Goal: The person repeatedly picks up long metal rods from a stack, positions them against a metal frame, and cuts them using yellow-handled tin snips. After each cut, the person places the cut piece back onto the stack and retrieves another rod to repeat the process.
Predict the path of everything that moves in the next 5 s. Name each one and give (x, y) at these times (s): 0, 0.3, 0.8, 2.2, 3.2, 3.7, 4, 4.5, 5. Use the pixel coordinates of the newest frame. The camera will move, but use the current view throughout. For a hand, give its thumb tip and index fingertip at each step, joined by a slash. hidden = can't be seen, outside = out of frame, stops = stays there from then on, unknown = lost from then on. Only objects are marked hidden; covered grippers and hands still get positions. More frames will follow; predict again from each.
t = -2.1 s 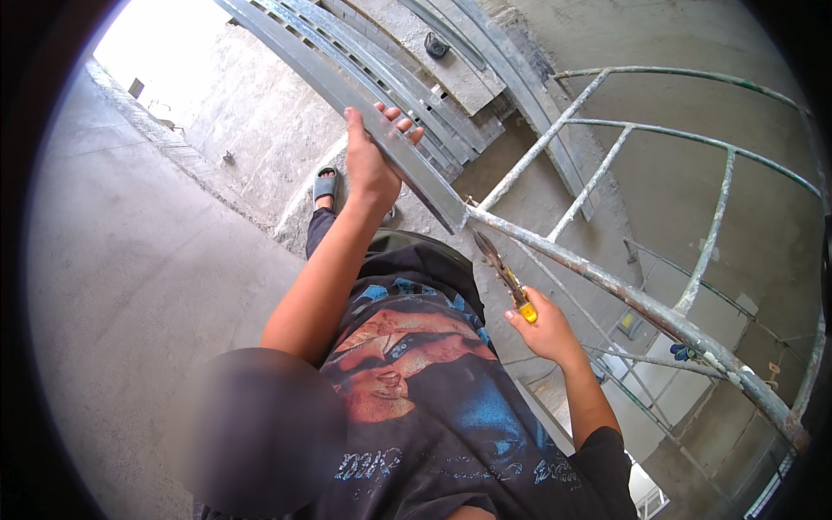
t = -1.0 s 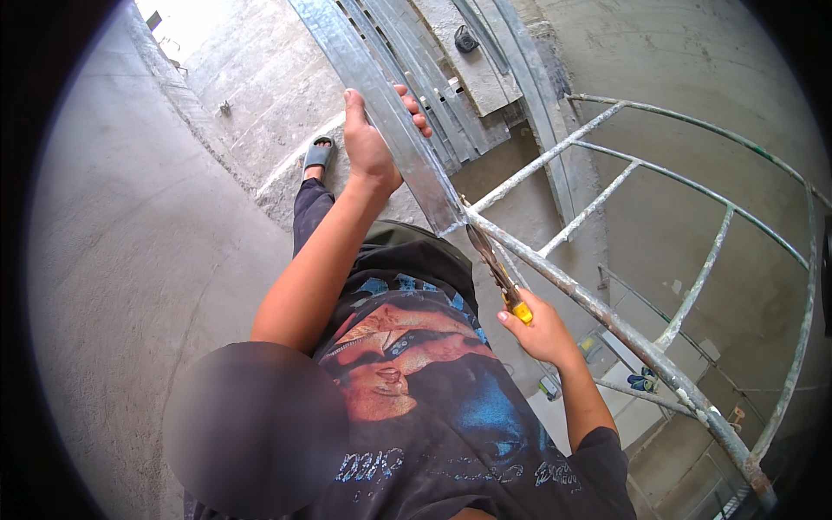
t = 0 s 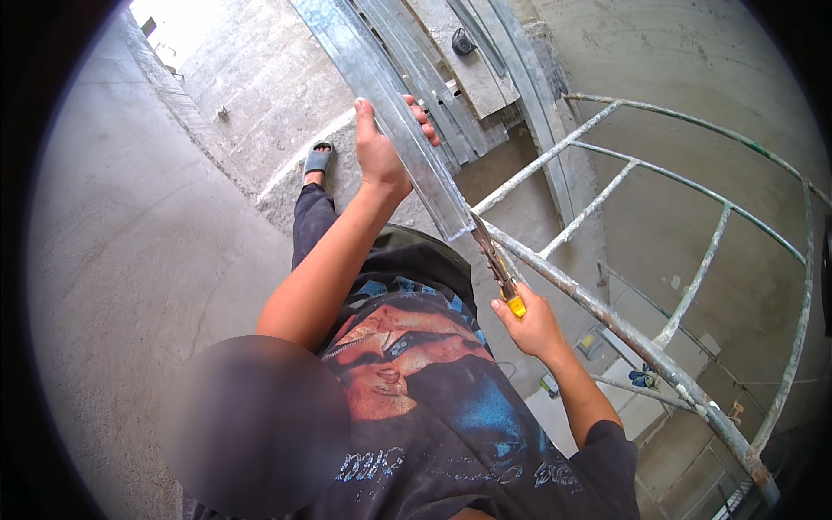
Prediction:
yellow-handled tin snips: (499, 270) (498, 270) (496, 292) (519, 246) (407, 274) (465, 220) (460, 197) (493, 156) (444, 24)
long galvanized metal channel: (382, 104) (380, 100) (356, 113) (347, 116) (431, 52) (479, 31) (491, 1) (464, 25) outside
left hand: (360, 99)/(414, 98) (357, 101)/(410, 100) (334, 109)/(389, 104) (328, 114)/(375, 114) (452, 73)/(453, 81) (503, 53)/(505, 60) (535, 43)/(530, 48) (513, 78)/(503, 87) (485, 109)/(494, 105)
right hand: (494, 302)/(513, 302) (494, 308)/(509, 302) (504, 331)/(504, 318) (518, 282)/(514, 278) (397, 278)/(391, 293) (454, 223)/(451, 234) (451, 197)/(443, 209) (472, 150)/(480, 161) (441, 41)/(469, 29)

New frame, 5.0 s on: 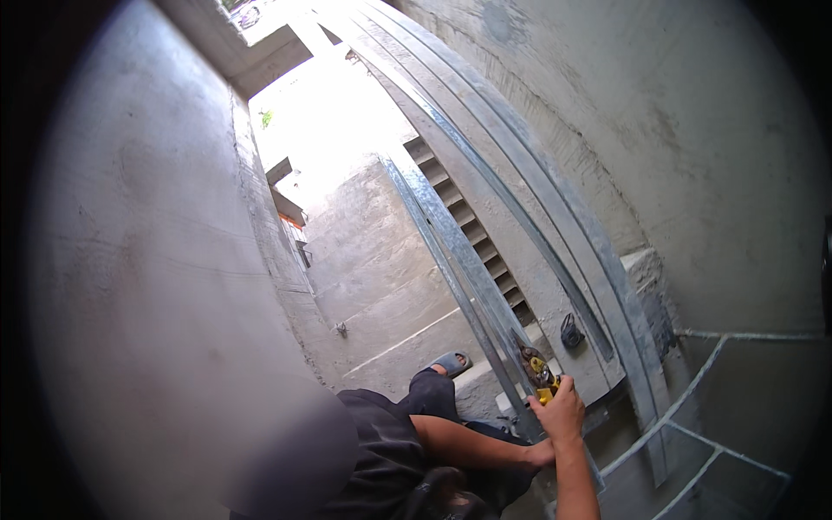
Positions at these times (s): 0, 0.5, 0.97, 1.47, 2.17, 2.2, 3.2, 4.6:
yellow-handled tin snips: (539, 374) (547, 427) (556, 439) (568, 438) (606, 395) (609, 388) (602, 344) (562, 456)
long galvanized metal channel: (474, 279) (470, 277) (474, 282) (473, 271) (497, 248) (499, 247) (502, 222) (522, 199)
left hand: (566, 460)/(580, 445) (439, 229)/(452, 235) (459, 243)/(463, 247) (470, 239)/(470, 243) (511, 219)/(520, 224) (514, 217)/(521, 221) (546, 276)/(555, 269) (469, 244)/(464, 242)
right hand: (533, 401)/(564, 380) (539, 439)/(567, 424) (547, 449)/(574, 436) (556, 449)/(584, 436) (595, 414)/(619, 399) (602, 405)/(625, 391) (600, 353)/(618, 342) (550, 461)/(574, 451)

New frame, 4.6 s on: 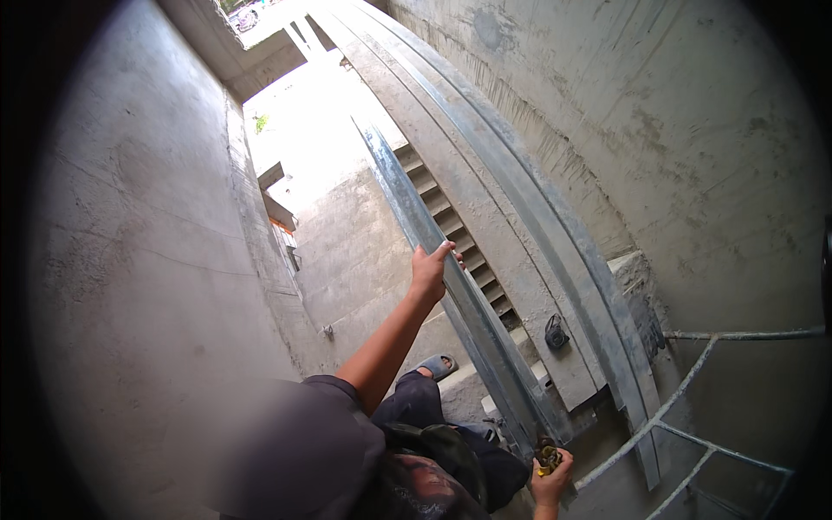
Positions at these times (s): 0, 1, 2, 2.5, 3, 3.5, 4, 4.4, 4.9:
yellow-handled tin snips: (547, 458) (545, 451) (448, 508) (539, 515) outside outside outside outside outside
long galvanized metal channel: (455, 279) (571, 304) (429, 467) stops
long galvanized metal channel: hidden hidden (479, 367) (475, 369) (453, 416) (347, 494) (368, 501) (384, 501) (380, 496)
left hand: (449, 242)/(445, 241) (506, 215)/(511, 219) (489, 395)/(498, 392) (486, 408)/(501, 405) (497, 469)/(517, 466) outside/(399, 513) (372, 507)/(386, 497) (383, 504)/(394, 491) (383, 502)/(394, 490)
right hand: (535, 463)/(560, 453) (538, 463)/(570, 459) (438, 506)/(456, 516) (525, 517)/(540, 519) outside outside outside outside outside

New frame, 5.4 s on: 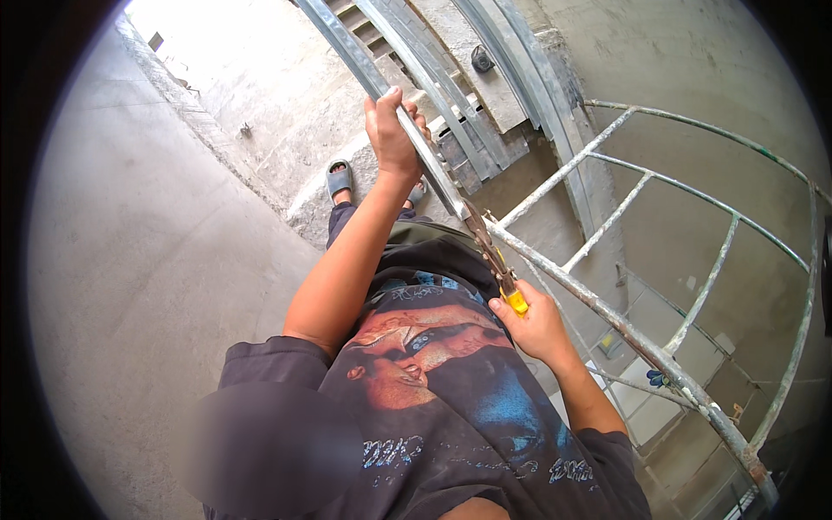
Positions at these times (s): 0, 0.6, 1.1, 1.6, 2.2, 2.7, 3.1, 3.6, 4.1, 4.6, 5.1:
yellow-handled tin snips: (498, 264) (485, 274) (478, 276) (491, 287) (494, 285) (496, 272) (493, 261) (490, 262) (490, 267) (513, 280) (506, 297)
long galvanized metal channel: (377, 88) (377, 87) (375, 90) (377, 81) (363, 101) (360, 100) (363, 100) (359, 102) (356, 99) (354, 98) (323, 116)
left hand: (392, 89)/(398, 91) (391, 90)/(394, 93) (388, 89)/(397, 88) (388, 76)/(397, 85) (343, 103)/(399, 92) (341, 103)/(395, 92) (343, 104)/(396, 95) (339, 107)/(392, 98) (339, 107)/(390, 95) (340, 105)/(392, 96) (301, 116)/(355, 113)
right hand: (494, 304)/(508, 300) (475, 310)/(495, 282) (466, 307)/(481, 303) (483, 326)/(493, 304) (491, 326)/(497, 301) (492, 311)/(498, 284) (489, 298)/(498, 281) (487, 303)/(503, 298) (500, 307)/(508, 279) (530, 314)/(526, 285) (491, 326)/(490, 308)

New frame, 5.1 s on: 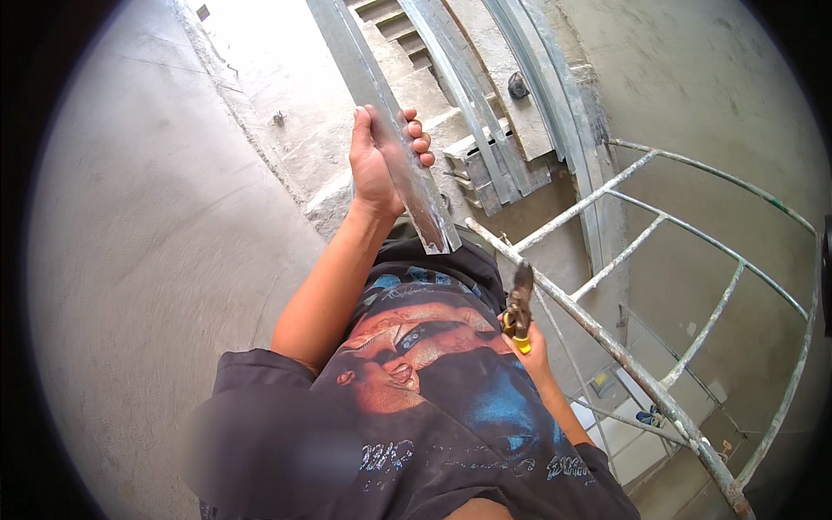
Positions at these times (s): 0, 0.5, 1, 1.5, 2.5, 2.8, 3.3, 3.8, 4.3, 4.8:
yellow-handled tin snips: (519, 312) (503, 303) (499, 291) (497, 282) (514, 236) (524, 224) (612, 190) (651, 116) (559, 95) (560, 215)
long galvanized metal channel: (380, 110) (379, 116) (384, 113) (375, 102) (385, 83) (394, 77) (427, 35) (526, 20) outside (437, 37)
left hand: (359, 106)/(409, 114) (351, 107)/(399, 115) (355, 104)/(407, 113) (359, 105)/(408, 117) (391, 83)/(436, 89) (411, 72)/(452, 81) (492, 55)/(502, 67) (585, 115)/(584, 121) (568, 172)/(573, 155) outside/(452, 6)
right hand: (501, 338)/(502, 321) (511, 344)/(507, 317) (503, 335)/(499, 313) (496, 318)/(500, 310) (515, 274)/(544, 240) (527, 258)/(543, 228) (602, 224)/(596, 211) (632, 142)/(642, 133) (559, 128)/(579, 112) (556, 238)/(578, 220)

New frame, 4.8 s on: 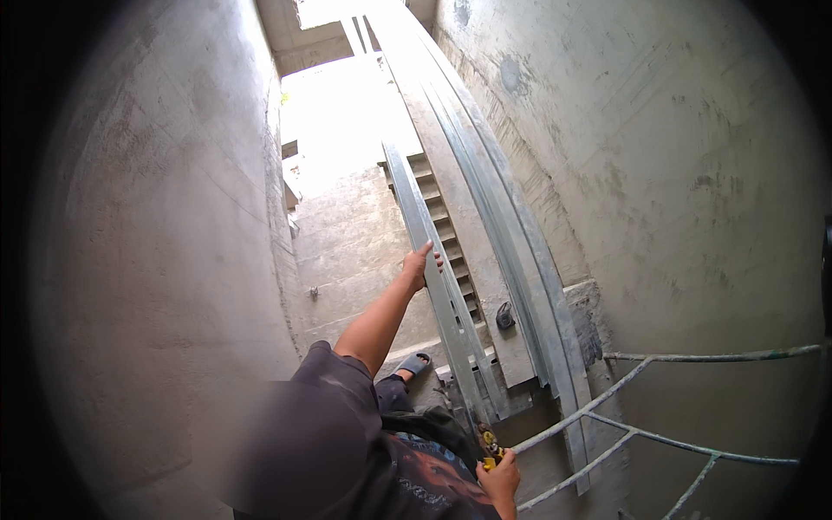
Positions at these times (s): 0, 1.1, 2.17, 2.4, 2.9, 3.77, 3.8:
yellow-handled tin snips: (490, 446) (514, 453) (572, 372) (561, 378) (497, 459) (456, 461) (456, 458)
long galvanized metal channel: (433, 273) (460, 272) (536, 261) stops
left hand: (435, 242)/(438, 249) (475, 241)/(471, 245) (585, 464)/(641, 434) unknown
right hand: (482, 465)/(508, 452) (506, 465)/(530, 454) (563, 390)/(580, 384) (551, 391)/(571, 390) (485, 469)/(500, 471) (447, 463)/(450, 471) (447, 461)/(449, 468)

